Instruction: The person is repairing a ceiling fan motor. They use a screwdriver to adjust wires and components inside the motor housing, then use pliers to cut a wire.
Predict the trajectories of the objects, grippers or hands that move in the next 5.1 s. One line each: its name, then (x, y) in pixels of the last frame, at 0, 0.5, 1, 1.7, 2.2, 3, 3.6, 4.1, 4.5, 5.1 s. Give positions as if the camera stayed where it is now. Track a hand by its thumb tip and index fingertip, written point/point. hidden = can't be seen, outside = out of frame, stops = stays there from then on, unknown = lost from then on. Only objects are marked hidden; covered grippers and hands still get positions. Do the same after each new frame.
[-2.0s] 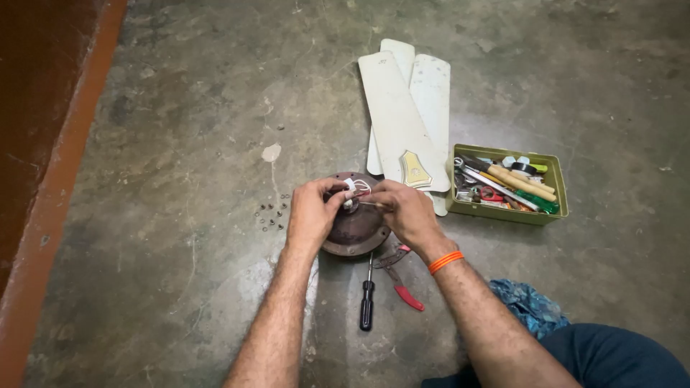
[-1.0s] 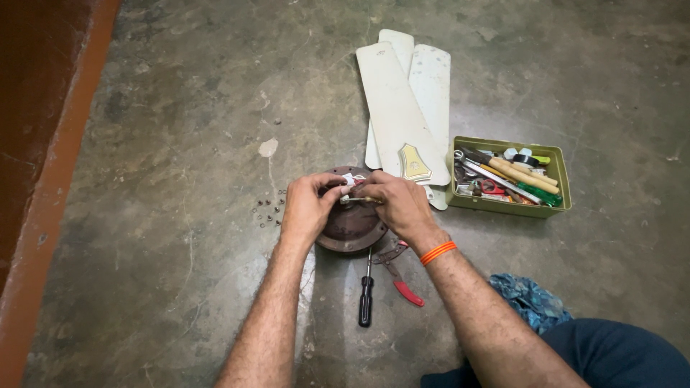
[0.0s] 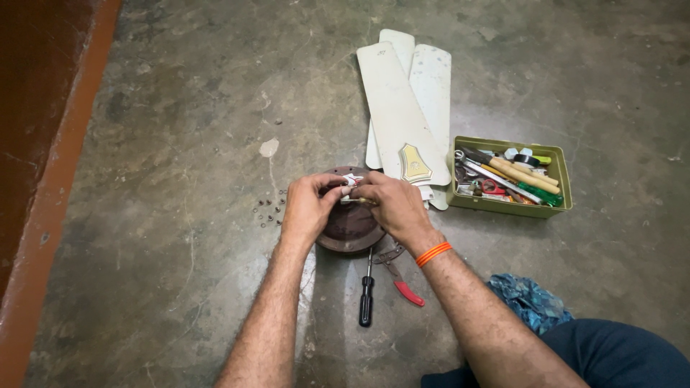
left hand: (345, 189)/(344, 179) (346, 189)/(344, 178) (346, 191)/(343, 180) (349, 189)/(344, 179) (349, 192)/(345, 181) (349, 192)/(344, 183) (349, 192)/(345, 181) (349, 213)/(347, 180) (347, 207)/(345, 178) (349, 206)/(343, 179)

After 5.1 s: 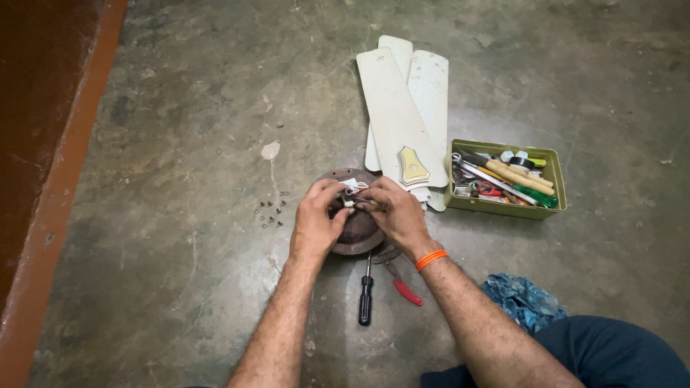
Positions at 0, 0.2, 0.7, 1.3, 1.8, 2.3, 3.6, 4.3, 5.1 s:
small yellow tester screwdriver: hidden hidden hidden hidden hidden hidden (385, 210) (383, 233) (380, 233)
left hand: (349, 210)/(343, 184) (348, 211)/(343, 186) (347, 215)/(345, 186) (342, 216)/(349, 188) (333, 212)/(355, 187) (335, 212)/(364, 184) (335, 214)/(367, 194) (339, 211)/(371, 191) (341, 213)/(370, 193)
right hand: (360, 208)/(360, 196) (359, 207)/(361, 196) (362, 207)/(361, 195) (368, 207)/(362, 197) (364, 207)/(359, 199) (362, 204)/(365, 197) (393, 217)/(379, 221) (374, 230)/(371, 220) (370, 232)/(370, 222)

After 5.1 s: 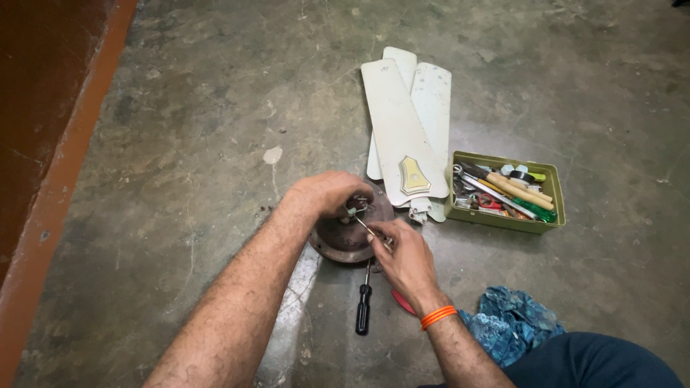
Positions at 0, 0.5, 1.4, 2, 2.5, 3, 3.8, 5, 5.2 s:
small yellow tester screwdriver: (381, 239) (380, 237) (374, 234) (374, 230) (372, 229) (371, 229) (378, 233) (372, 227) (373, 228)

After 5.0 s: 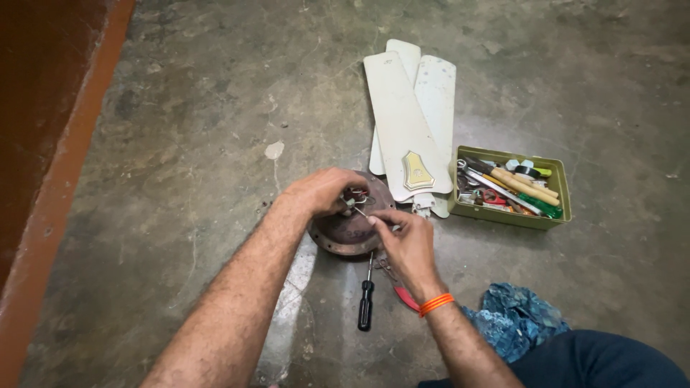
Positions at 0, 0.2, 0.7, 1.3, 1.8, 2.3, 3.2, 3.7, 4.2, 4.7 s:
right hand: (373, 221)/(373, 212) (369, 226)/(374, 219) (375, 228)/(372, 217) (369, 219)/(368, 211) (366, 228)/(370, 217) (366, 223)/(361, 221) (369, 229)/(372, 218) (365, 231)/(365, 219) (378, 221)/(373, 223) (366, 229)/(366, 216)

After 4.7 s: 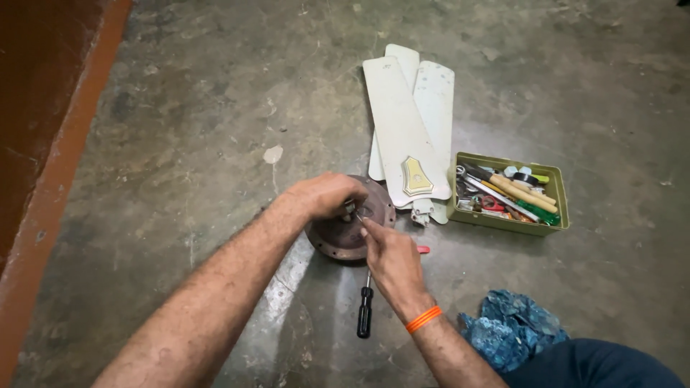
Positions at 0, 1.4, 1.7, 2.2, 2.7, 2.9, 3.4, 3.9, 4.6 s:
small yellow tester screwdriver: (364, 226) (370, 229) (372, 230) (371, 229) (363, 218) (364, 217) (354, 207) (351, 205) (361, 221)
left hand: (342, 211)/(356, 204) (346, 200)/(345, 185) (350, 200)/(345, 188) (334, 180)/(331, 173) (334, 177)/(332, 171) (334, 177)/(332, 171) (337, 179)/(332, 170) (336, 178)/(332, 171) (341, 190)/(341, 182)
right hand: (366, 233)/(365, 220) (371, 234)/(366, 225) (369, 235)/(369, 221) (367, 231)/(364, 213) (359, 222)/(357, 203) (360, 219)/(356, 202) (361, 219)/(353, 206) (359, 218)/(350, 205) (359, 226)/(358, 213)

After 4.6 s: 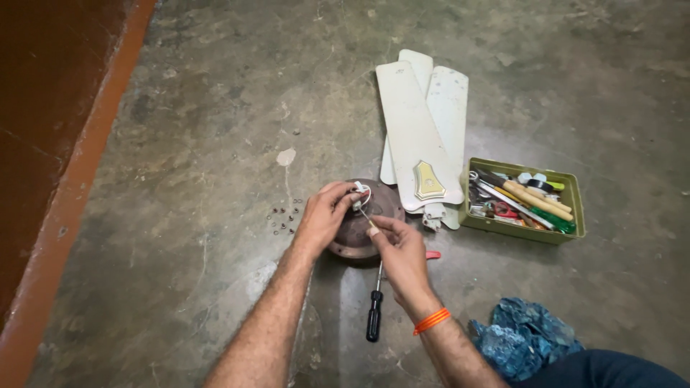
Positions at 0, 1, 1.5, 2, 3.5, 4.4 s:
small yellow tester screwdriver: (373, 226) (399, 206) (401, 206) (407, 201) (396, 215) (389, 215)
left hand: (354, 195)/(354, 187) (358, 212)/(355, 193) (357, 214)/(354, 195) (362, 209)/(358, 197) (360, 208)/(357, 196) (359, 204)/(355, 191)
right hand: (370, 231)/(370, 218) (373, 209)/(373, 195) (379, 211)/(377, 205) (391, 199)/(387, 199) (379, 221)/(376, 210) (373, 221)/(372, 210)

